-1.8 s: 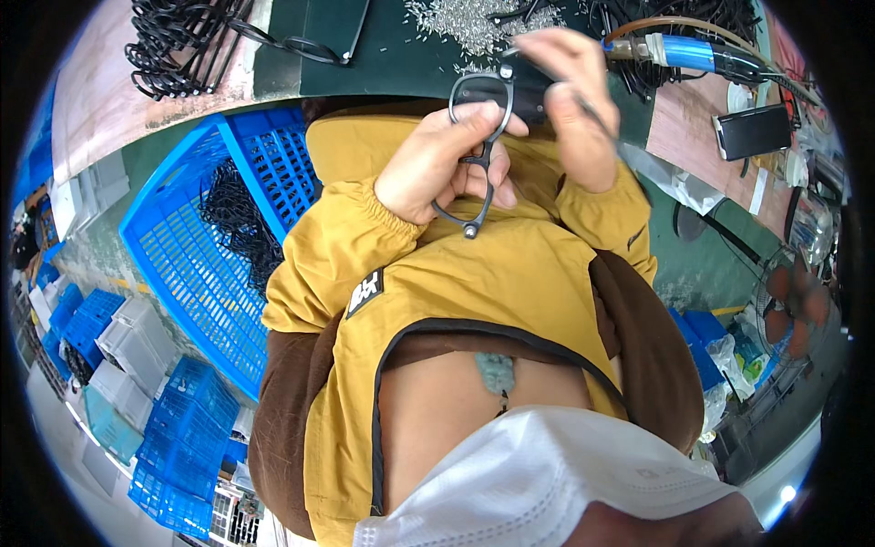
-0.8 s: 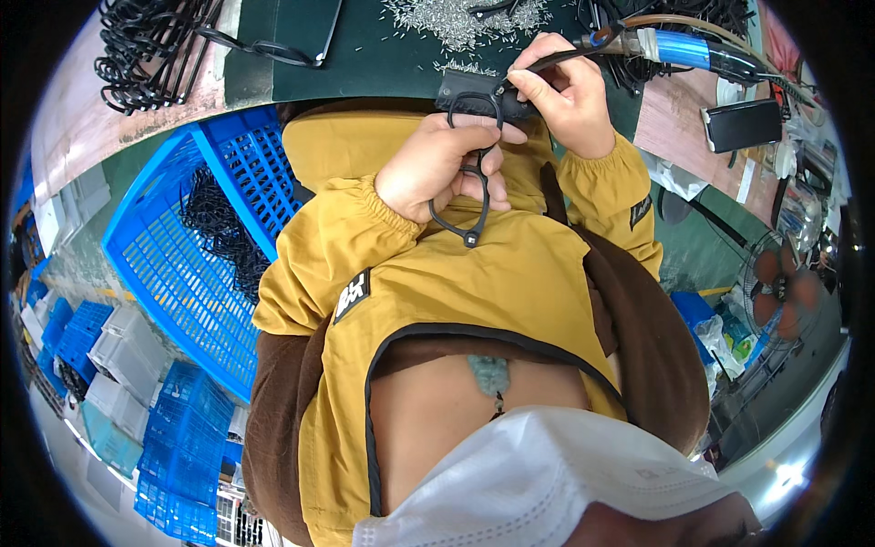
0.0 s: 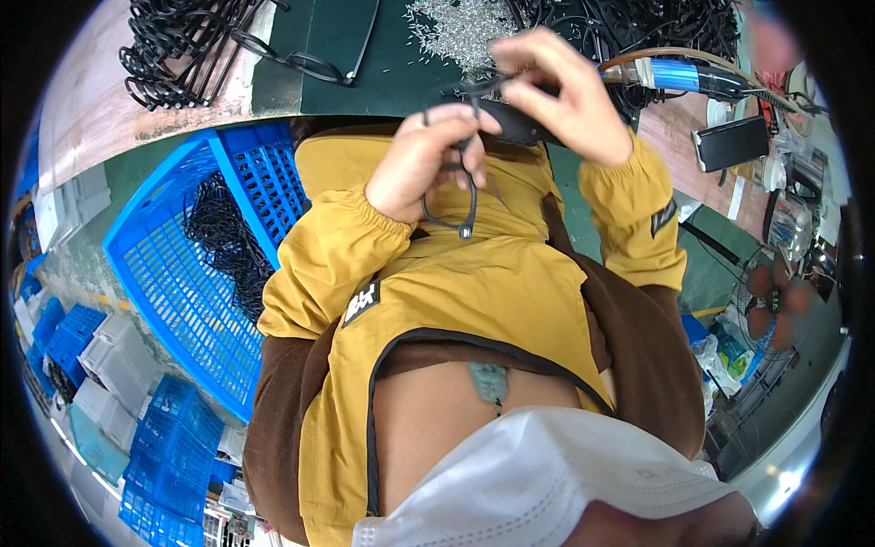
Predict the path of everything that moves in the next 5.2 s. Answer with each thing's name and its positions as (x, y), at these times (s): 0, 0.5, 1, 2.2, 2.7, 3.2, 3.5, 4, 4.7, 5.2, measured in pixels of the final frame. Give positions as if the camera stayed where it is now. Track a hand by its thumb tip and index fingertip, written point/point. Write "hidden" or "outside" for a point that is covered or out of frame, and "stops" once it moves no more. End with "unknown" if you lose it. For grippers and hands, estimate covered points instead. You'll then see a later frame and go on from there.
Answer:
black eyeglass front frame: (457, 164) (425, 124) (466, 139) (491, 195) (497, 197) (475, 172) (490, 181) (502, 175) (467, 150) (463, 110)
black temple arm: (498, 81) (431, 107) (490, 125) (571, 101) (585, 105) (483, 54) (475, 53) (475, 47) (447, 36) (491, 165)
blue electric screwdriver: (675, 74) (675, 74) (675, 74) (675, 74) (675, 74) (664, 69) (637, 58) (678, 100) (643, 54) (642, 43)
left hand: (473, 116)/(496, 127) (412, 67)/(447, 67) (478, 79)/(508, 94) (509, 146)/(525, 156) (517, 145)/(525, 129) (464, 91)/(490, 86) (470, 104)/(500, 94) (490, 104)/(526, 94) (483, 103)/(492, 78) (477, 99)/(463, 70)
right hand: (506, 82)/(495, 45) (559, 31)/(559, 21) (709, 95)/(700, 81) (538, 106)/(539, 102) (547, 114)/(550, 106) (724, 70)/(717, 48) (693, 21)/outside (704, 76)/(695, 39) (663, 10)/(652, 2) (679, 34)/(673, 12)

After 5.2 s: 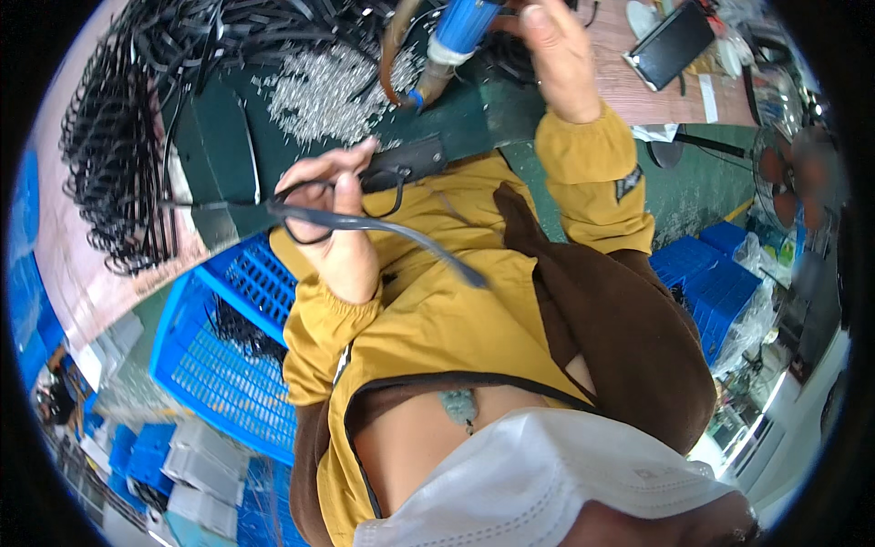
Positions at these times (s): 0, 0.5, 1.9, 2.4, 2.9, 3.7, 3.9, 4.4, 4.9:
black eyeglass front frame: (342, 194) (337, 199) (356, 208) (405, 223) (430, 231) (428, 238) stops
black temple arm: (390, 228) (248, 205) (401, 166) (493, 226) (500, 285) (497, 295) (495, 296) (494, 300) (489, 303)
blue electric screwdriver: (466, 22) (525, 47) (525, 47) (525, 47) (525, 47) (456, 84) (439, 87) (464, 53) (451, 84)
black temple arm: hidden hidden (461, 103) (454, 110) (481, 174) (458, 175) (452, 175) (475, 182) (458, 176)
left hand: (351, 175)/(324, 159) (316, 180)/(310, 158) (360, 181)/(336, 171) (420, 208)/(393, 202) (420, 223)/(427, 191) (398, 218)/(422, 199) (413, 219)/(424, 197) (397, 219)/(419, 200) (397, 217)/(418, 200)
right hand: outside (677, 22)/(682, 16) (429, 126)/(432, 114) (426, 130)/(428, 119) (523, 83)/(514, 65) (485, 17)/(437, 26) (467, 10)/(425, 28) outside (484, 19)/(424, 20)

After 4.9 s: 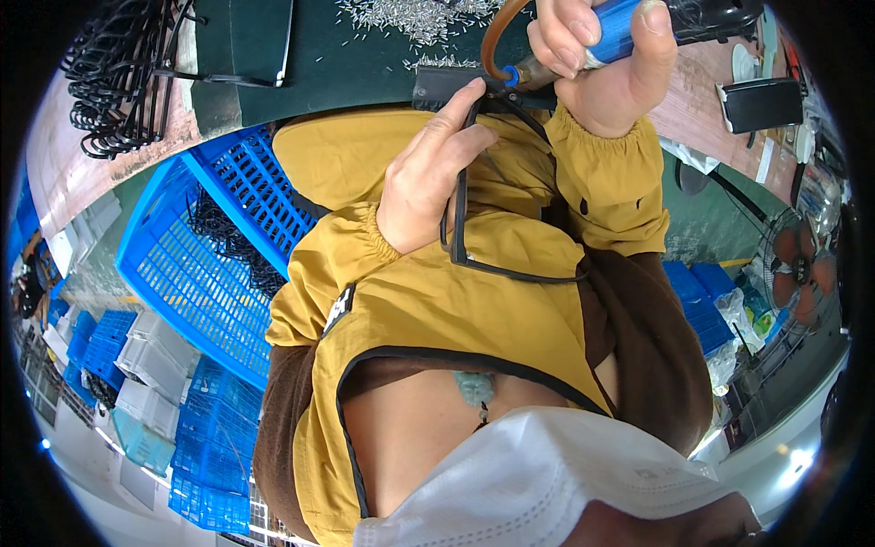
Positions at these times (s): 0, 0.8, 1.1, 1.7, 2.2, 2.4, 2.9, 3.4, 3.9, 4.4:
black eyeglass front frame: (461, 181) (403, 152) (161, 212) hidden hidden hidden hidden (271, 25) stops
black temple arm: (522, 275) (484, 194) (123, 145) hidden hidden hidden hidden hidden hidden hidden
blue electric screwdriver: (615, 27) (644, 57) (687, 19) (710, 38) stops
black temple arm: (533, 124) (519, 121) (237, 143) hidden hidden hidden hidden hidden hidden hidden
black eyeglass front frame: hidden hidden hidden hidden hidden hidden outside (463, 166) (462, 170) (476, 169)
black temple arm: hidden hidden hidden hidden hidden hidden hidden (559, 51) (553, 47) (523, 44)
left hand: (444, 145)/(481, 134) (406, 136)/(409, 109) (172, 191)/(138, 185) outside unknown
right hand: outside (711, 29)/outside outside outside outside (732, 18)/(742, 17) (714, 46)/(716, 51) (528, 70)/(529, 64) (512, 65)/(515, 51) (496, 68)/(492, 58)

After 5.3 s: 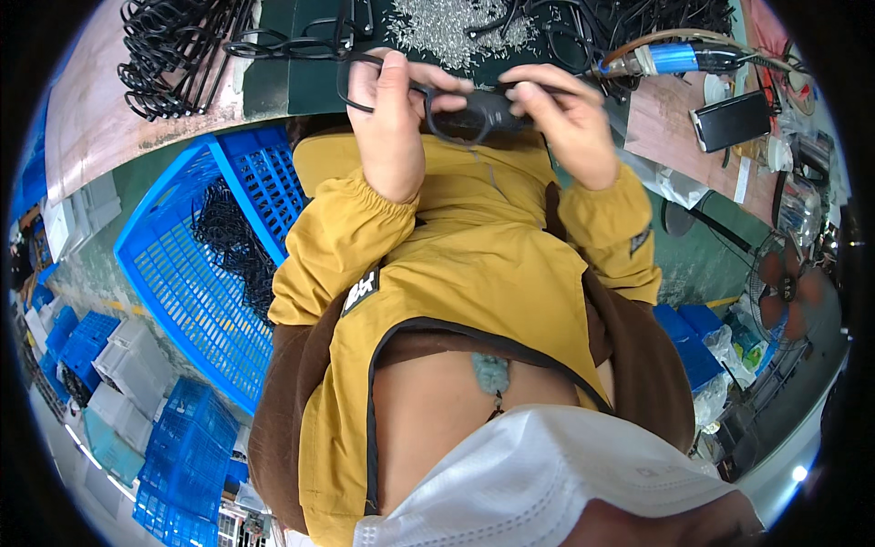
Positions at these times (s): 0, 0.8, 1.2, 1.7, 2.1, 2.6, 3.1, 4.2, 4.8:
blue electric screwdriver: (673, 57) (673, 57) (673, 57) (673, 57) (666, 52) (608, 37) (594, 50) (607, 51) (591, 64)
black eyeglass front frame: (417, 98) (449, 151) (470, 168) (469, 175) (465, 160) (462, 168) (460, 176) (477, 181) (468, 178)
black temple arm: (342, 48) (518, 165) (542, 230) (530, 240) (524, 233) (517, 244) (514, 250) (431, 69) (433, 65)
black temple arm: (550, 89) (564, 89) (564, 135) (569, 160) (553, 144) (546, 142) (539, 140) (372, 188) (363, 190)
left hand: (387, 54)/(407, 66) (472, 141)/(449, 129) (481, 137)/(499, 127) (468, 145)/(496, 138) (472, 133)/(492, 133) (467, 140)/(490, 127) (456, 157)/(487, 129) (489, 132)/(506, 139) (489, 131)/(511, 136)
right hand: (516, 87)/(504, 76) (509, 93)/(508, 88) (530, 123)/(518, 103) (499, 80)/(463, 67) (704, 47)/(694, 31) outside (636, 11)/outside (645, 8)/outside (604, 52)/(579, 35)

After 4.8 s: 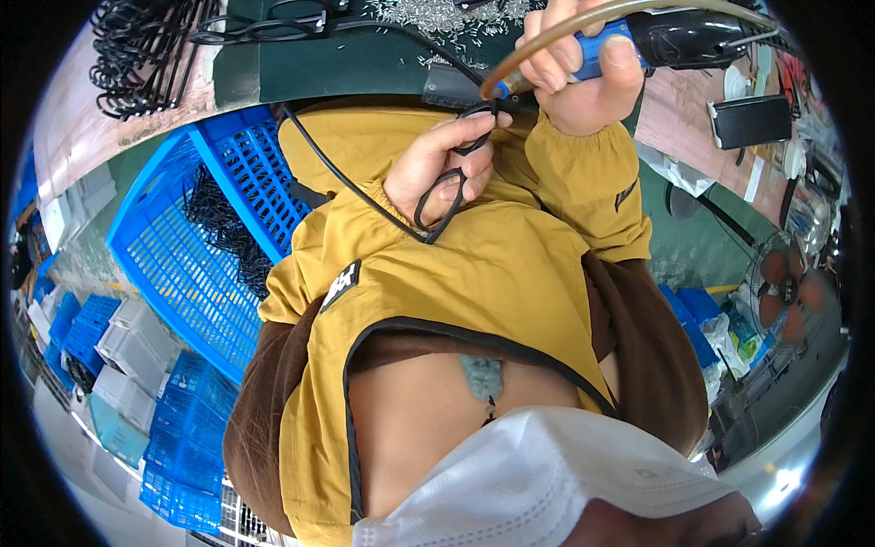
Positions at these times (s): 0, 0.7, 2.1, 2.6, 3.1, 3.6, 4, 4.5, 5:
blue electric screwdriver: (606, 49) (673, 38) (692, 44) stops
black eyeglass front frame: (459, 164) (213, 73) hidden (257, 40) stops
black eyeglass front frame: hidden hidden hidden (456, 141) (454, 157) (450, 149) (422, 129) (388, 90) (416, 125)
black temple arm: hidden hidden hidden (588, 101) (547, 56) (491, 33) (423, 17) (316, 22) (470, 103)
black temple arm: hidden hidden hidden hidden hidden hidden hidden (645, 106) (552, 71)
left hand: (484, 114)/(508, 119) (184, 51)/(154, 73) unknown
right hand: (622, 35)/(592, 13) (696, 25)/(679, 7) outside (567, 97)/(564, 87) (514, 63)/(508, 52) (494, 54)/(474, 23) outside (706, 92)/(671, 34) (534, 59)/(531, 39)

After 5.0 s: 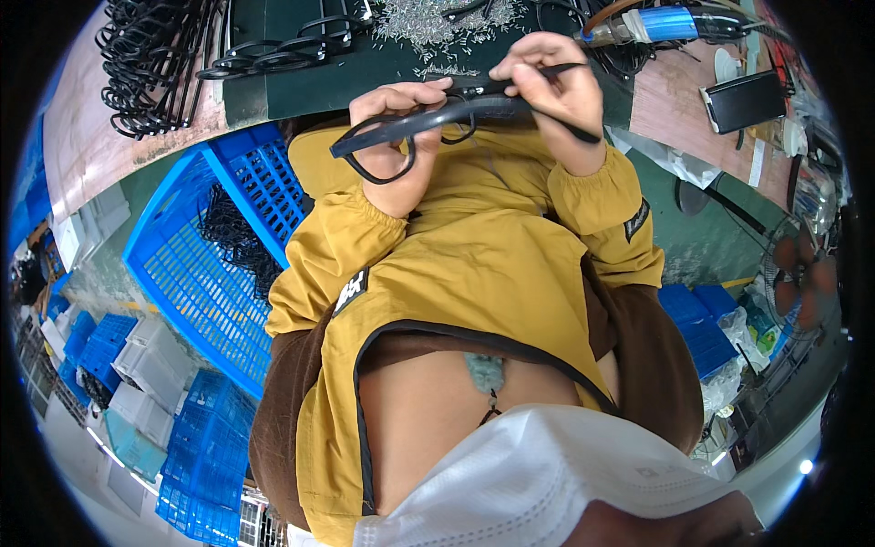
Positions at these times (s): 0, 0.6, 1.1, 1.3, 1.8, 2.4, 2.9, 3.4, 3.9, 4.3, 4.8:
blue electric screwdriver: (667, 23) (667, 23) (667, 23) (667, 23) (605, 18) (588, 32) (583, 38) (574, 35) (582, 15) (607, 53) (584, 45)
black eyeglass front frame: (416, 134) (443, 147) (473, 172) (467, 169) (460, 167) (458, 173) (458, 177) (458, 183) (402, 136) (469, 171) (461, 171)
black temple arm: (465, 109) (526, 174) (534, 236) (530, 242) (520, 243) (514, 248) (513, 252) (514, 254) (331, 94) (414, 64) (414, 57)
black temple arm: (540, 72) (545, 71) (583, 167) (546, 128) (542, 132) (530, 126) (528, 131) (526, 129) (467, 198) (368, 185) (360, 190)
left hand: (436, 115)/(407, 101) (468, 137)/(446, 118) (457, 140)/(489, 125) (459, 143)/(489, 124) (463, 150)/(484, 124) (462, 151)/(480, 125) (465, 154)/(483, 129) (465, 151)/(483, 133) (413, 97)/(449, 97) (483, 121)/(494, 122) (480, 119)/(508, 124)
right hand: (522, 62)/(517, 44) (500, 81)/(502, 73) (509, 91)/(473, 66) (639, 80)/(649, 53) outside outside outside outside outside (670, 33)/outside (614, 24)/(570, 8)

